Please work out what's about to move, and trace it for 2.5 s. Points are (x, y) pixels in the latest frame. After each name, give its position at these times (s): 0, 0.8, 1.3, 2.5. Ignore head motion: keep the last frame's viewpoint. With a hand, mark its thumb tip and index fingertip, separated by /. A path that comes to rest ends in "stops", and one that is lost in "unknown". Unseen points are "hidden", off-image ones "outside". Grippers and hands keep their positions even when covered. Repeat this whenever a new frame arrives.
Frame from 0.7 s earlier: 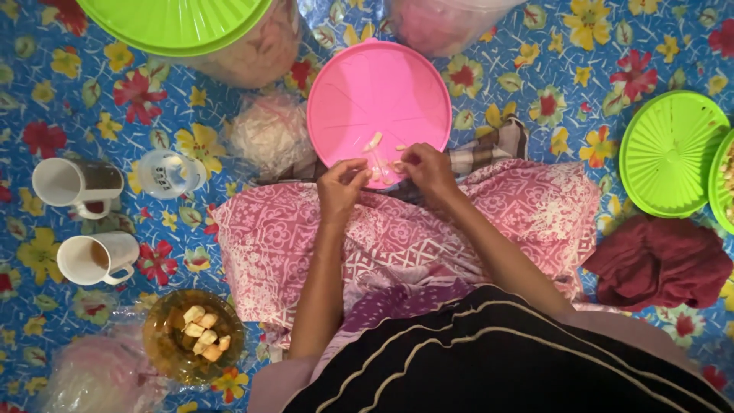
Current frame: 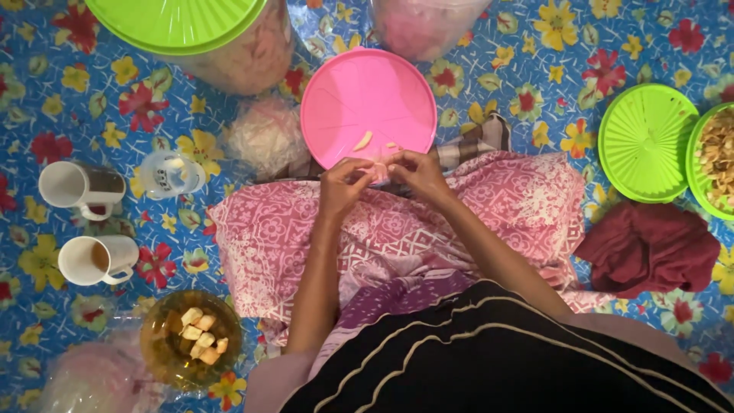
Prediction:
small clear plastic bag: (381, 171) (364, 161) (368, 158) (380, 161)
left hand: (375, 175)/(372, 162) (360, 164)/(349, 147) (362, 161)/(351, 144) (380, 174)/(370, 148)
right hand: (387, 167)/(387, 159) (391, 153)/(389, 142) (389, 161)/(388, 155) (385, 160)/(386, 150)

